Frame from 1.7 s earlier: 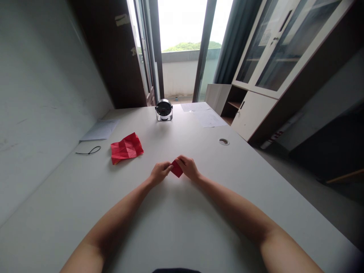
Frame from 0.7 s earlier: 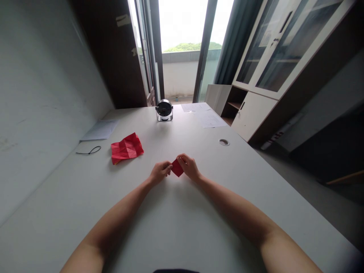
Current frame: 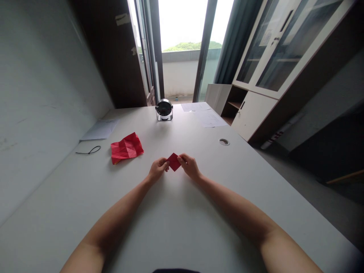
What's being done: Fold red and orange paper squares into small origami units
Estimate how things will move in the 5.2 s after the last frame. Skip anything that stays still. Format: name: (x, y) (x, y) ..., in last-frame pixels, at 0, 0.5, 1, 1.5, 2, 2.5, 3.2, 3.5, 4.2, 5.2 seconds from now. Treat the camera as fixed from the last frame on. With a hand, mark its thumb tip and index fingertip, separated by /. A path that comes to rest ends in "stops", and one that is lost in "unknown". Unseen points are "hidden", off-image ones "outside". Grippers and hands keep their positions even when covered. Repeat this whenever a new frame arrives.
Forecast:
left hand: (170, 162)/(170, 164) (164, 156)/(165, 160) (166, 159)/(167, 163) (168, 161)/(169, 166) (167, 159)/(168, 163) (166, 158)/(167, 162) (169, 163)/(170, 156) (170, 163)/(173, 159) (171, 163)/(173, 164) (167, 159)/(169, 161)
right hand: (179, 158)/(179, 162) (181, 158)/(180, 166) (176, 162)/(177, 164) (174, 164)/(173, 165) (176, 160)/(178, 166) (177, 160)/(175, 161) (174, 163)/(173, 166) (174, 164)/(176, 168) (177, 159)/(178, 163) (175, 162)/(177, 166)

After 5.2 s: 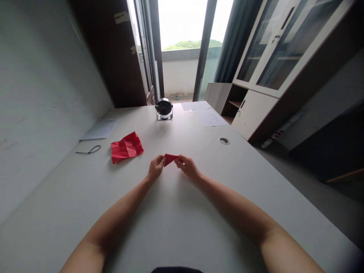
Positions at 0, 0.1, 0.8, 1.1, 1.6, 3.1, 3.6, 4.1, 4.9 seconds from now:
left hand: (167, 158)/(169, 160) (166, 158)/(168, 161) (170, 161)/(172, 166) (170, 160)/(171, 166) (169, 160)/(171, 163) (166, 158)/(166, 161) (167, 160)/(168, 160) (170, 162)/(170, 165) (158, 155)/(159, 156)
right hand: (175, 161)/(177, 165) (175, 162)/(176, 166) (177, 160)/(175, 161) (177, 161)/(171, 159) (174, 163)/(172, 154) (173, 165)/(178, 168) (174, 163)/(173, 160) (174, 162)/(174, 164) (181, 158)/(181, 160)

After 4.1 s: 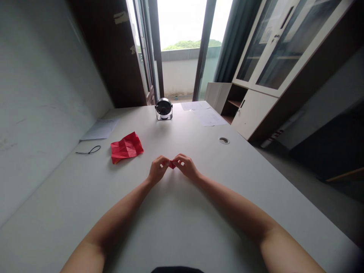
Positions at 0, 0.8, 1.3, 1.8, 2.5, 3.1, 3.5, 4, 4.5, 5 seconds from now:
small red origami boat: (172, 164) (169, 157) (172, 160) (171, 163) (171, 162) (170, 159) (168, 158) (167, 157) (191, 143) (202, 141)
left hand: (170, 162)/(170, 165) (158, 155)/(159, 156) (163, 158)/(164, 158) (167, 159)/(168, 162) (167, 159)/(167, 161) (165, 158)/(166, 162) (161, 155)/(163, 163) (158, 154)/(160, 159) (148, 152)/(150, 153) (130, 151)/(128, 148)
right hand: (174, 162)/(174, 164) (181, 158)/(180, 160) (174, 164)/(173, 157) (174, 164)/(174, 165) (173, 165)/(176, 168) (172, 165)/(174, 168) (174, 162)/(177, 167) (176, 160)/(176, 165) (197, 145)/(195, 149) (211, 143)/(213, 141)

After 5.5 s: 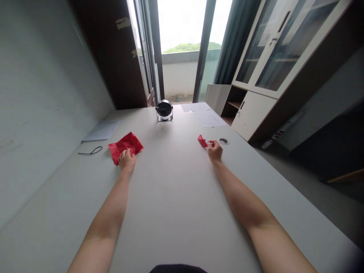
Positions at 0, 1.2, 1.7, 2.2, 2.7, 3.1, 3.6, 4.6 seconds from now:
creased red paper sheet: (127, 146) (128, 146) (129, 147) (129, 146) (128, 145) (128, 145) (134, 137) (170, 155)
right hand: (210, 143)/(209, 144) (207, 144)/(205, 144) (206, 144)/(204, 144) (206, 144)/(204, 144) (206, 144)/(204, 145) (206, 144)/(204, 145) (205, 144)/(204, 145) (184, 152)/(183, 149)

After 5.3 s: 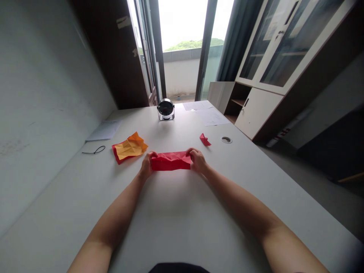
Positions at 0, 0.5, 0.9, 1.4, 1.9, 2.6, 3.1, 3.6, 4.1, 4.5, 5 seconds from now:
creased red paper sheet: (171, 161) (171, 157) (173, 159) (172, 159) (172, 159) (172, 160) (175, 161) (175, 161) (175, 160) (175, 162) (178, 169)
left hand: (153, 152)/(156, 156) (159, 157)/(158, 153) (163, 160)/(165, 156) (172, 168)/(173, 158) (169, 166)/(169, 157) (167, 162)/(166, 150) (174, 171)/(174, 159) (173, 169)/(171, 157) (167, 164)/(169, 159) (167, 168)/(168, 163) (173, 170)/(175, 168)
right hand: (190, 152)/(188, 155) (186, 156)/(185, 154) (184, 160)/(181, 158) (176, 165)/(173, 157) (175, 167)/(171, 159) (177, 165)/(171, 161) (178, 163)/(174, 157) (180, 160)/(177, 154) (182, 160)/(180, 153) (181, 162)/(177, 154) (183, 157)/(179, 156)

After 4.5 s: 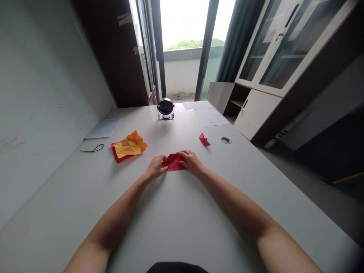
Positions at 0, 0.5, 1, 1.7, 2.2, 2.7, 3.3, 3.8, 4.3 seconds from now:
creased red paper sheet: (175, 162) (177, 169) (174, 162) (169, 167) (170, 167) (166, 161) (168, 158) (170, 161) (173, 163)
left hand: (166, 167)/(167, 162) (172, 169)/(175, 168) (169, 160)/(173, 158) (168, 159)/(167, 164) (167, 158)/(166, 165) (160, 154)/(159, 161) (162, 154)/(162, 154) (165, 155)/(165, 155) (167, 157)/(168, 158)
right hand: (180, 162)/(177, 154) (183, 157)/(179, 156) (182, 154)/(178, 150) (176, 163)/(175, 167) (175, 163)/(179, 168) (180, 156)/(183, 161) (176, 161)/(174, 162) (176, 159)/(174, 158) (174, 162)/(176, 158)

